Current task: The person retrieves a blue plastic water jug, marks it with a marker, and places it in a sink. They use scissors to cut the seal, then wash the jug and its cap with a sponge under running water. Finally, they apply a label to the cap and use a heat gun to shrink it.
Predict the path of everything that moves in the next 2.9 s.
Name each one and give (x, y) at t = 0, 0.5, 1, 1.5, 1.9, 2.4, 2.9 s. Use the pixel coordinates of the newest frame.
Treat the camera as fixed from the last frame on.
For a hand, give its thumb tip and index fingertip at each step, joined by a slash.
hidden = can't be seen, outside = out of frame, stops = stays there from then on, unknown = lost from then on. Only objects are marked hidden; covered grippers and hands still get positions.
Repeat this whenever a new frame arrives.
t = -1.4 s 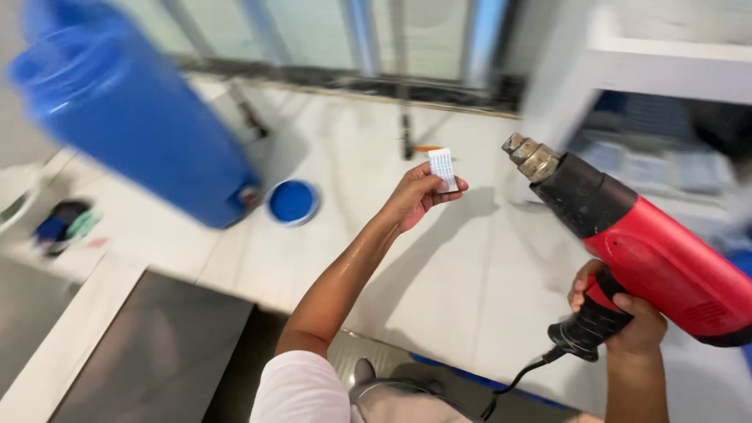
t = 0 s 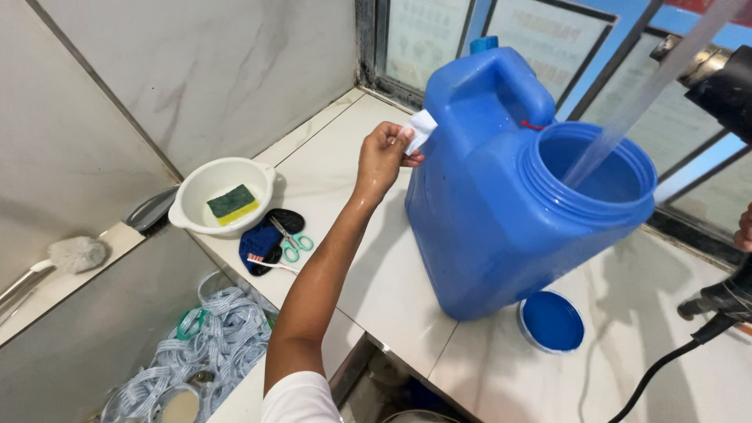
white printed shrink seal: (419, 129) (423, 55) (445, 48) (473, 37) (471, 38) (483, 33) (467, 40)
red and black heat gun: (734, 100) (751, 85) outside outside outside (740, 59) (742, 56)
left hand: (410, 132)/(411, 139) (417, 60)/(414, 66) (438, 34)/(438, 43) (476, 25)/(473, 33) (478, 25)/(475, 28) (494, 26)/(492, 31) (491, 29)/(479, 34)
right hand: outside/(711, 190) (741, 143)/(705, 154) outside/(727, 128) outside/(708, 127) outside/(698, 116) (738, 114)/(689, 107) (732, 113)/(685, 108)

